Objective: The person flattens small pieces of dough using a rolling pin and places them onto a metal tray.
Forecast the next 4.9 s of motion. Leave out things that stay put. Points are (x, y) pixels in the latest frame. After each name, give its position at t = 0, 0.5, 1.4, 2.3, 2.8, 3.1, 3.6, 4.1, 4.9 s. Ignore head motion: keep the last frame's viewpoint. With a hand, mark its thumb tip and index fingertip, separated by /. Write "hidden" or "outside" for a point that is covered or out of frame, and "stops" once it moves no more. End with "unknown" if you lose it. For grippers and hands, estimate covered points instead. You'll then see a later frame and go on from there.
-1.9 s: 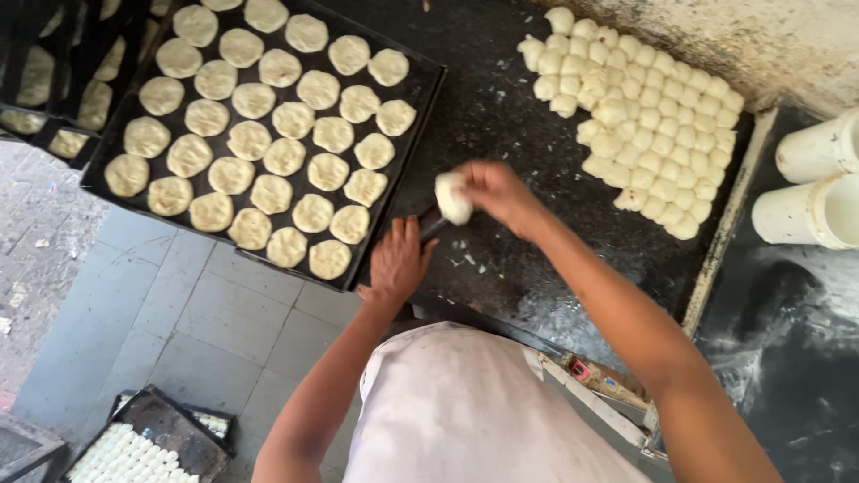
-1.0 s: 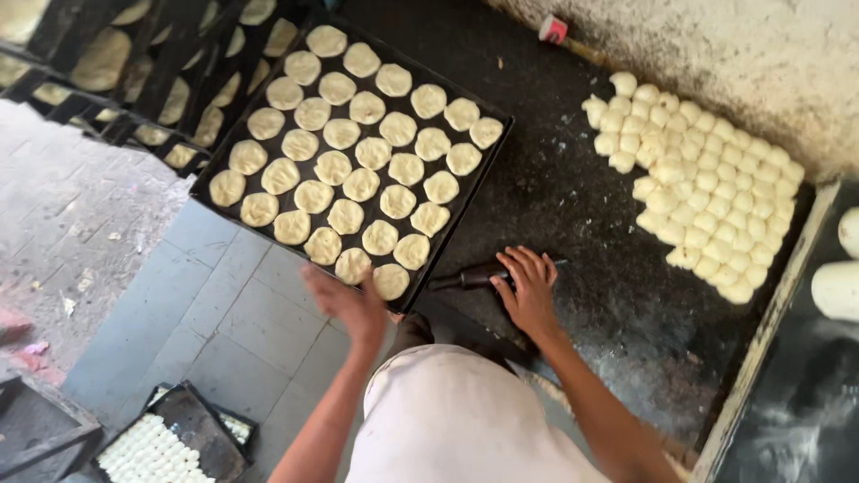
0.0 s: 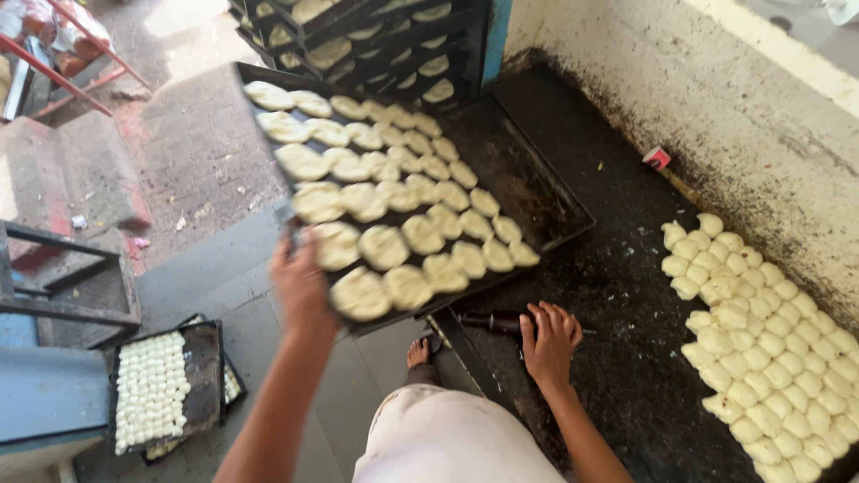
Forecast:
black metal tray filled with dough discs: (389, 199) (275, 192) (314, 212) outside outside hidden hidden hidden hidden
dark wooden rolling pin: (515, 323) (518, 297) (518, 297) (518, 297) (518, 297) (518, 297) (522, 251) (530, 265) (529, 287)
small pale dough piece: (523, 254) (392, 298) (497, 272) hidden hidden hidden hidden hidden hidden
left hand: (311, 229)/(312, 216) (184, 224)/(177, 206) (164, 253)/(179, 238) outside outside (516, 250)/(542, 227) (503, 281)/(512, 249) (505, 287)/(519, 258) (505, 295)/(526, 269)
right hand: (523, 322)/(531, 308) (486, 280)/(502, 260) (492, 227)/(481, 235) outside (581, 250)/(588, 241) (591, 340)/(603, 332) (671, 302)/(680, 290) (578, 349)/(598, 333) (561, 339)/(561, 312)

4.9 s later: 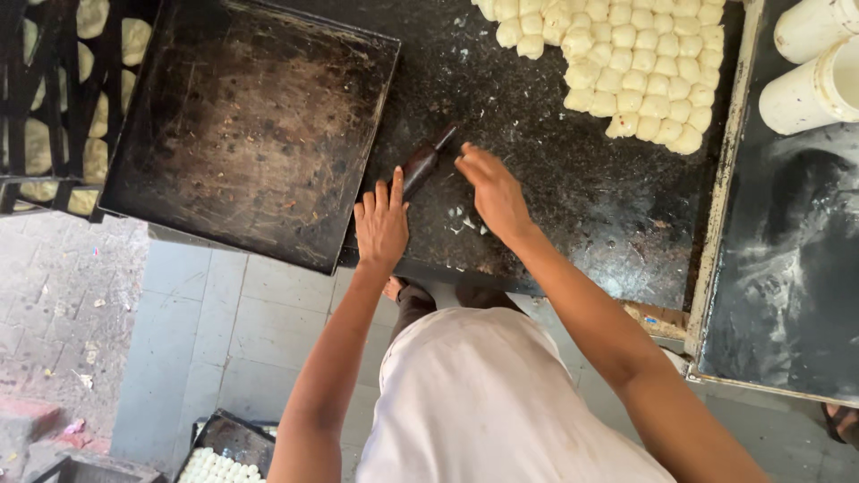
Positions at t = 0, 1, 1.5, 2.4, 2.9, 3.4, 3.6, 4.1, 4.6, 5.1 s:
dark wooden rolling pin: (413, 174) (419, 180) (453, 230) (418, 208) (424, 209) (428, 185) (424, 181) (423, 182) (438, 162) (477, 186)
small pale dough piece: hidden (464, 197) (461, 210) (300, 249) (328, 248) stops
small pale dough piece: hidden hidden hidden hidden hidden (617, 111) (568, 116) (528, 150) (491, 181) (485, 186)
left hand: (404, 202)/(394, 165) (428, 206)/(398, 188) (452, 239)/(424, 207) (408, 243)/(397, 219) (423, 232)/(408, 210) (421, 206)/(399, 181) (419, 205)/(395, 183) (423, 205)/(397, 183) (450, 186)/(415, 176) (473, 202)/(445, 166)
right hand: (479, 187)/(457, 167) (467, 214)/(464, 183) (483, 186)/(477, 174) (296, 239)/(301, 242) (432, 186)/(431, 181) (611, 104)/(618, 84) (577, 136)/(579, 115) (491, 171)/(477, 158) (484, 204)/(489, 176) (508, 148)/(507, 144)

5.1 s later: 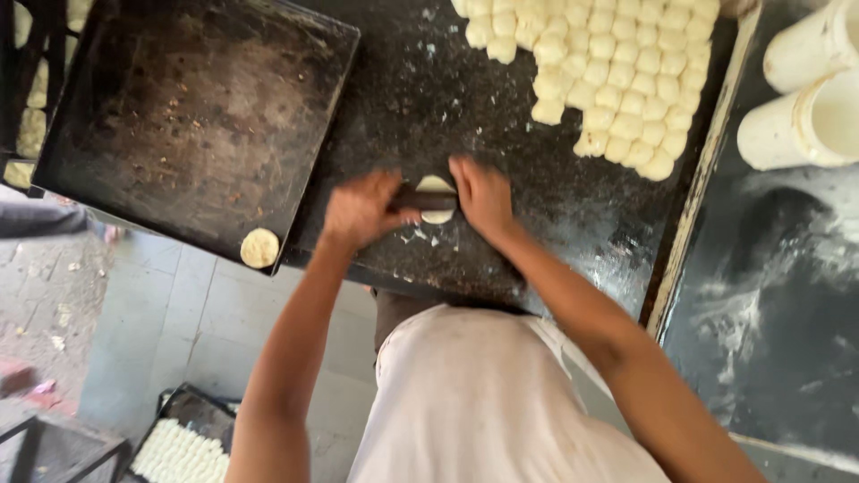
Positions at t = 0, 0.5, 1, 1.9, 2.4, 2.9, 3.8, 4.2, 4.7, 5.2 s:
dark wooden rolling pin: (420, 201) (372, 199) (385, 207) (366, 189) (367, 191) (413, 208) (381, 199) (382, 191) (397, 207) (391, 191)
small pale dough piece: (435, 200) (408, 227) (281, 208) stops
small pale dough piece: hidden hidden hidden (456, 201) (426, 208) (427, 207) (415, 232) (290, 154) (303, 166) (303, 166)
left hand: (415, 218)/(390, 176) (369, 225)/(343, 210) (366, 240)/(357, 225) (369, 217)/(335, 201) (368, 215)/(336, 196) (407, 221)/(378, 195) (377, 221)/(350, 204) (370, 226)/(351, 208) (389, 225)/(366, 201) (387, 216)/(356, 197)
right hand: (453, 166)/(454, 160) (384, 222)/(387, 214) (246, 171)/(261, 187) (453, 227)/(456, 200) (432, 231)/(422, 191) (449, 184)/(451, 174) (399, 229)/(397, 218) (275, 150)/(276, 149) (502, 148)/(503, 149) (548, 74)/(549, 55)

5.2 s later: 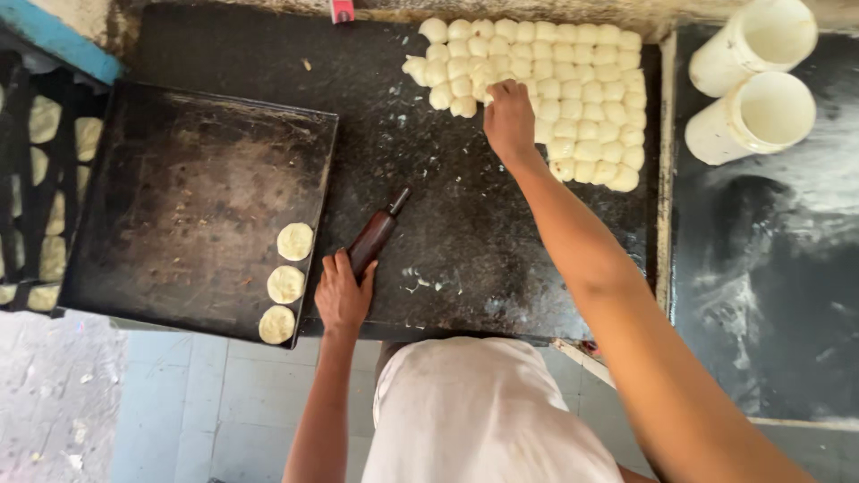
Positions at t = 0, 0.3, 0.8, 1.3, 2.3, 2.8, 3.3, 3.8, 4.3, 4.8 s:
dark wooden rolling pin: (369, 241) (362, 235) (362, 226) (362, 233) (394, 278) (328, 277) (337, 268) (346, 261) (348, 248) (344, 244)
small pale dough piece: (494, 91) (443, 227) (429, 229) (418, 243) (408, 248) (357, 252) (279, 193) stops
small pale dough piece: hidden hidden hidden hidden hidden hidden hidden (479, 133) (428, 240) (397, 248)
left hand: (370, 265)/(338, 254) (366, 257)/(333, 247) (372, 254)/(340, 241) (368, 256)/(337, 241) (388, 292)/(361, 264) (341, 283)/(310, 274) (342, 288)/(314, 269) (351, 274)/(319, 266) (355, 262)/(320, 259) (354, 263)/(319, 256)
right hand: (487, 111)/(484, 96) (437, 243)/(449, 210) (432, 248)/(426, 222) (410, 264)/(405, 230) (428, 240)/(426, 225) (337, 253)/(334, 248) (304, 185)/(291, 186) (488, 135)/(477, 113) (435, 251)/(427, 219) (401, 278)/(394, 234)

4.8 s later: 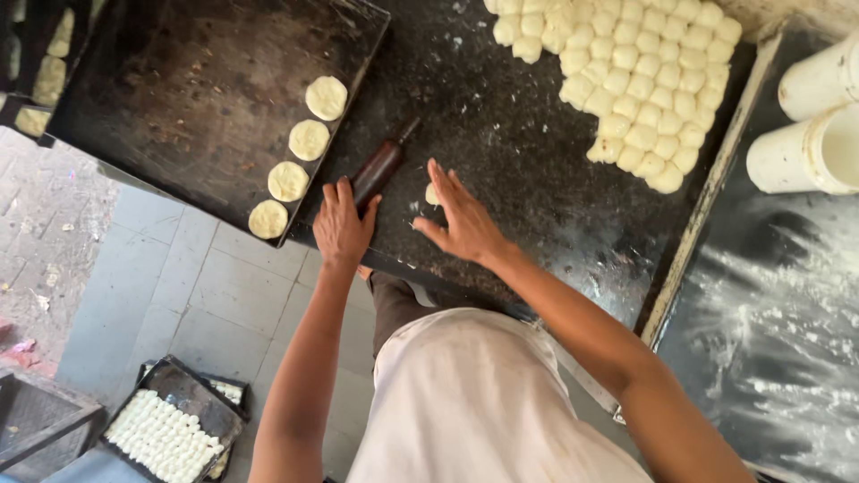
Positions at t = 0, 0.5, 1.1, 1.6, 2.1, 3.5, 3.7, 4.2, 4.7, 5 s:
dark wooden rolling pin: (374, 173) (410, 192) (357, 182) (367, 185) (372, 197) (359, 204) (357, 204) (361, 200) (365, 197) (370, 170)
small pale dough piece: (309, 140) (309, 140) (309, 140) (309, 140) (291, 141) (289, 157) stops
small pale dough piece: (326, 98) (326, 98) (326, 98) (326, 98) (326, 98) (326, 98) (309, 117) (297, 117) (309, 119) (309, 119)
small pale dough piece: (434, 193) (431, 198) (422, 203) (218, 191) (214, 203) stops
left hand: (380, 196)/(346, 178) (406, 209)/(380, 173) (362, 203)/(328, 186) (354, 217)/(347, 188) (356, 228)/(346, 200) (350, 223)/(336, 191) (352, 224)/(337, 192) (351, 225)/(338, 193) (353, 220)/(333, 190) (367, 201)/(338, 178)
right hand: (424, 226)/(430, 178) (453, 148)/(450, 138) (412, 203)/(417, 197) (227, 192)/(210, 196) (264, 121)/(263, 109) (288, 140)/(275, 134) (292, 107)/(289, 92) (297, 111)/(291, 99) (439, 72)/(435, 57) (522, 74)/(512, 58)

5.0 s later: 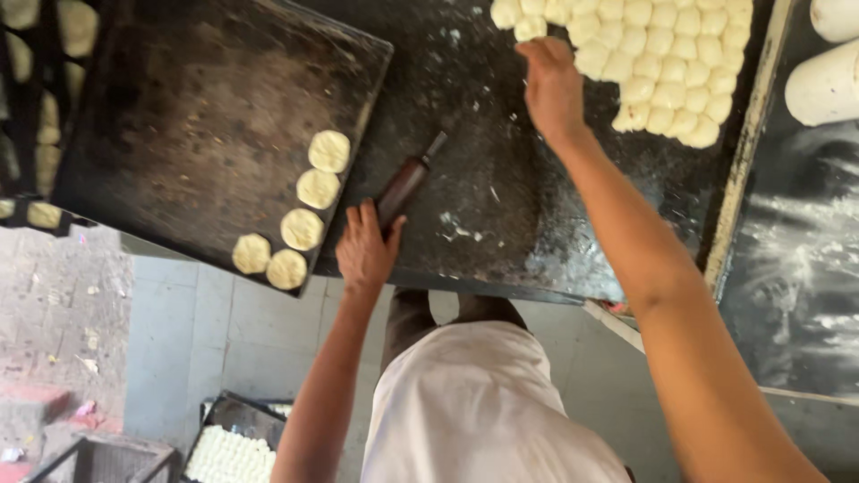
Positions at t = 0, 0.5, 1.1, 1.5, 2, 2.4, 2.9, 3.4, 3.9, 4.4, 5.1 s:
dark wooden rolling pin: (399, 192) (399, 192) (396, 190) (425, 200) (443, 231) (382, 204) (387, 210) (398, 216) (391, 200) (385, 190) (412, 183)
small pale dough piece: (530, 30) (495, 106) (450, 199) (459, 213) (456, 206) (446, 215) (323, 102) (343, 109) stops
small pale dough piece: hidden hidden hidden hidden hidden hidden hidden hidden (577, 58) (484, 155) (450, 197)
left hand: (401, 223)/(368, 205) (407, 220)/(371, 206) (405, 221)/(369, 206) (430, 227)/(397, 214) (437, 243)/(405, 212) (385, 222)/(349, 214) (385, 236)/(358, 212) (397, 237)/(372, 216) (395, 218)/(360, 208) (398, 213)/(360, 210) (419, 212)/(383, 198)
right hand: (535, 68)/(524, 54) (514, 130)/(507, 113) (460, 227)/(446, 181) (466, 212)/(464, 189) (474, 174)/(473, 158) (435, 202)/(431, 194) (330, 98)/(333, 102) (364, 119)/(370, 114) (582, 58)/(574, 35) (498, 172)/(489, 142) (457, 206)/(456, 175)

